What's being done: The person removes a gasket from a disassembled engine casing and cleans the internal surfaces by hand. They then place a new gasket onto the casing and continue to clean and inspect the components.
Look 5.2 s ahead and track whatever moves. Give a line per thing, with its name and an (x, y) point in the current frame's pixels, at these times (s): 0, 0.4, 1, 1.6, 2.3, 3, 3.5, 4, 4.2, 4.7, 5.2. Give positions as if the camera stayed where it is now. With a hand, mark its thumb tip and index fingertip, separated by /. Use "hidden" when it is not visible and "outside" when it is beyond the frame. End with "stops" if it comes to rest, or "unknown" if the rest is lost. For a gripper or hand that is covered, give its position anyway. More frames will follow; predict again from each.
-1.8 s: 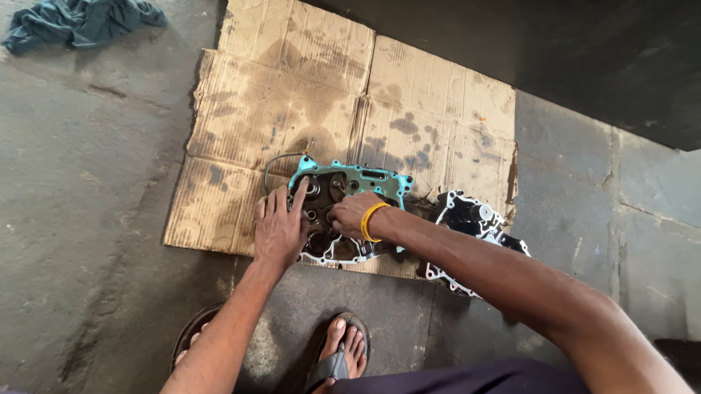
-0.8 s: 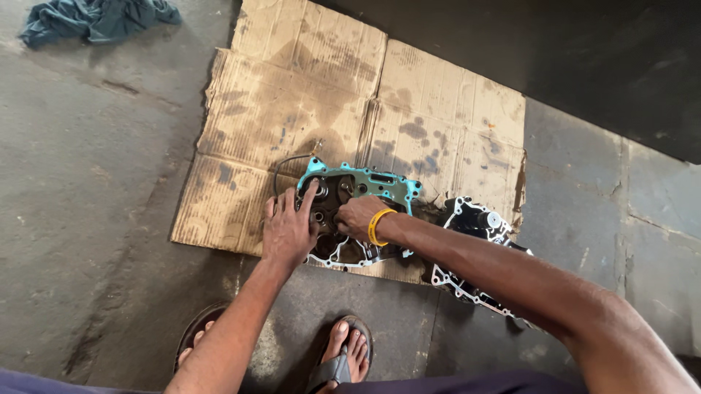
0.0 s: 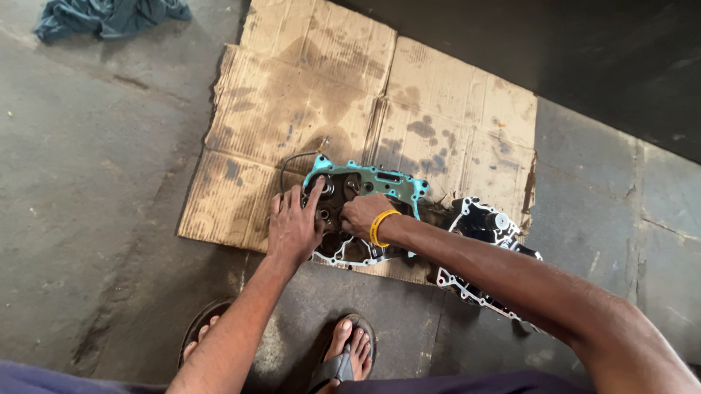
large torn green gasket: (381, 177) (381, 177) (381, 177) (381, 177) (381, 177) (381, 177) (404, 179) (406, 177) (410, 179) (417, 185) (417, 190)
left hand: (319, 221)/(319, 177) (318, 222)/(317, 176) (319, 220)/(319, 175) (319, 221)/(319, 177) (319, 224)/(319, 178) (387, 194)/(391, 160) (379, 186)/(378, 167) (385, 186)/(397, 164) (395, 193)/(404, 167) (408, 181)/(415, 175) (404, 173)/(410, 172)
right hand: (346, 223)/(356, 223) (345, 221)/(356, 221) (347, 220)/(358, 221) (347, 219)/(349, 217) (349, 226)/(338, 205) (344, 232)/(335, 219) (349, 231)/(336, 213) (348, 234)/(331, 210) (342, 233)/(332, 215) (344, 232)/(334, 224) (346, 233)/(338, 224)

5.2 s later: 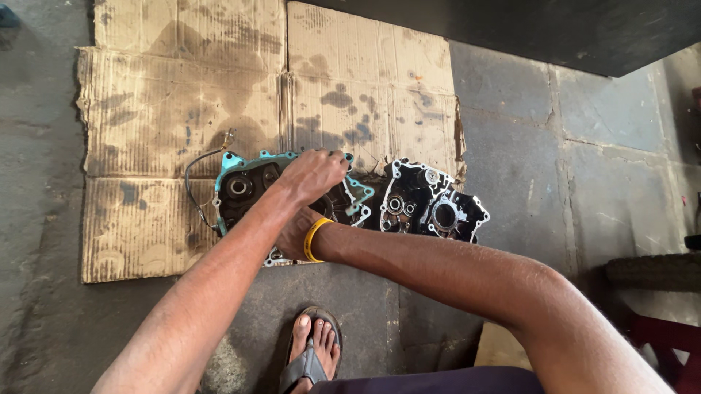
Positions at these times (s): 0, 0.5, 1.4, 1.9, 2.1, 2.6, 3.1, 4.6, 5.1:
large torn green gasket: (345, 178) (343, 172) (217, 88) (158, 144) (164, 149) (163, 151) stops
left hand: (329, 162)/(336, 160) (333, 166)/(334, 162) (247, 99)/(243, 95) (200, 143)/(189, 147) (209, 154)/(198, 157) (209, 158)/(200, 162) stops
right hand: (282, 239)/(271, 231) (281, 238)/(264, 223) (281, 248)/(258, 224) (306, 184)/(307, 157) (305, 180)/(300, 162) (304, 169)/(309, 151) (301, 169)/(307, 149) (306, 173)/(295, 166) (307, 183)/(297, 166)

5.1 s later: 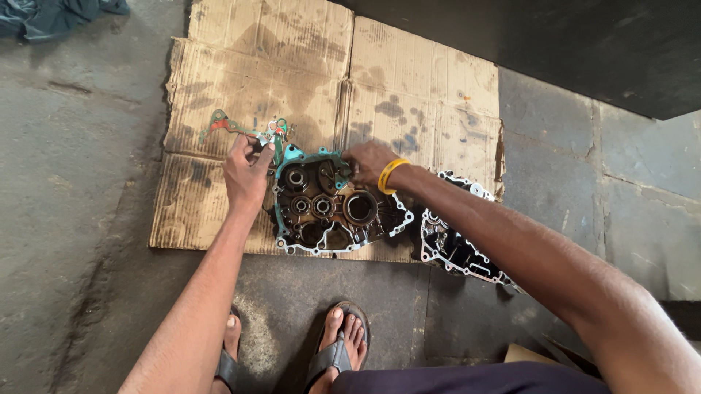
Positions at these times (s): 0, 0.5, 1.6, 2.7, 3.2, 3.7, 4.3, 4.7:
large torn green gasket: (252, 132) (254, 134) (312, 140) (319, 154) (297, 141) (146, 140) (53, 243) (87, 225)
left hand: (272, 145)/(264, 148) (269, 148)/(261, 148) (315, 170)/(308, 137) (305, 161)/(307, 154) (295, 152)/(294, 142) (169, 164)/(159, 165) (87, 261)/(69, 271) (102, 246)/(95, 247)
right hand: (354, 179)/(345, 163) (345, 182)/(351, 167) (405, 230)/(401, 223) (379, 180)/(373, 170) (341, 168)/(339, 146) (288, 177)/(268, 157) (281, 172)/(263, 174) (279, 171)/(262, 172)

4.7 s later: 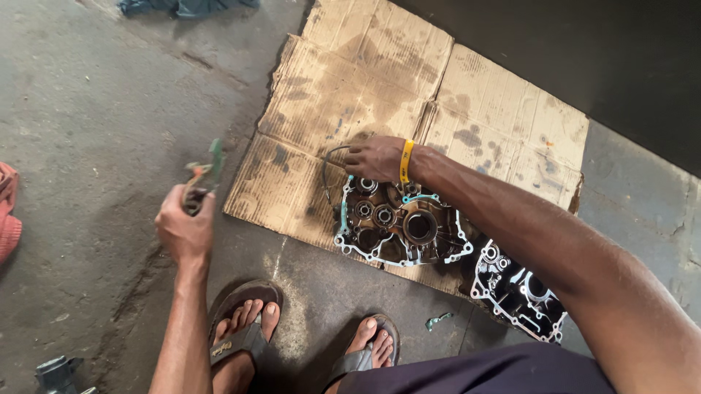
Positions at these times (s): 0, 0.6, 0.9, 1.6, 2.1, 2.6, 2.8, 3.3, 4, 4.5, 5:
large torn green gasket: (204, 175) hidden hidden outside stops
left hand: (209, 196)/(203, 195) (453, 367)/(457, 344) (444, 332)/(452, 324) (373, 177)/(367, 169) (368, 171)/(368, 163) (359, 169)/(359, 160) (358, 178)/(355, 156) (435, 292)/(456, 285) (398, 168)/(402, 159) (369, 182)/(375, 175) (385, 221)/(384, 219)
right hand: (366, 170)/(350, 167) (367, 166)/(364, 165) (363, 158)/(366, 156) (454, 328)/(459, 325) (435, 318)/(440, 304) (431, 276)/(434, 272) (442, 220)/(443, 210) (440, 201)/(437, 193) (431, 201)/(427, 185) (430, 207)/(428, 186) (427, 207)/(426, 185)

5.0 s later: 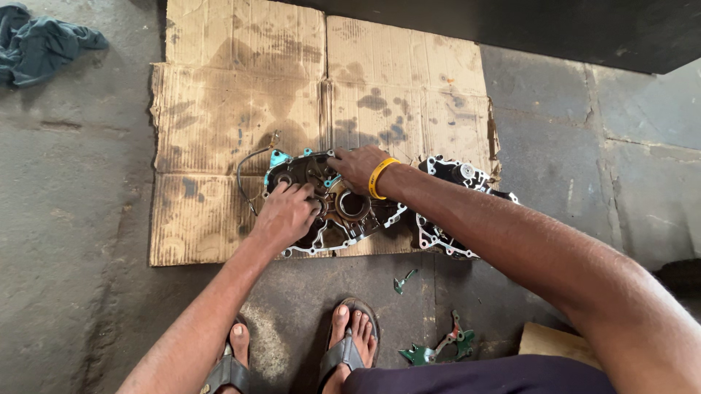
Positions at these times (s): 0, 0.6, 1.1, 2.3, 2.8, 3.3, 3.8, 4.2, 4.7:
right hand: (345, 184)/(338, 165) (342, 182)/(334, 163) (342, 179)/(332, 160) (340, 181)/(333, 165) (338, 187)/(329, 165) (335, 256)/(329, 178) (336, 257)/(331, 177) (333, 250)/(330, 177) (333, 256)/(328, 179)

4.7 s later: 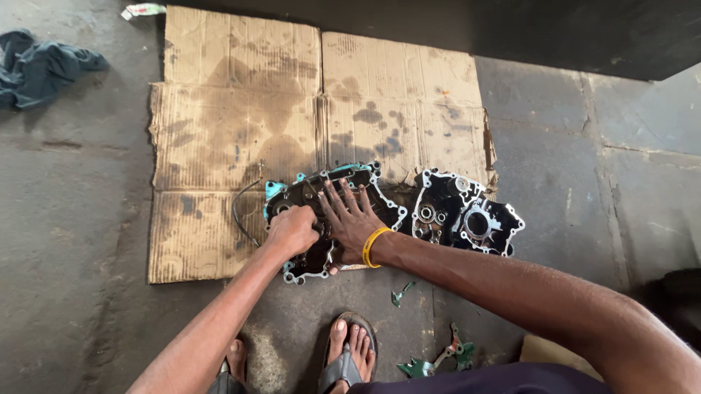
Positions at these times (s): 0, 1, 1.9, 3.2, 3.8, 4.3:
right hand: (330, 269)/(324, 193) (321, 271)/(316, 193) (321, 275)/(315, 196) stops

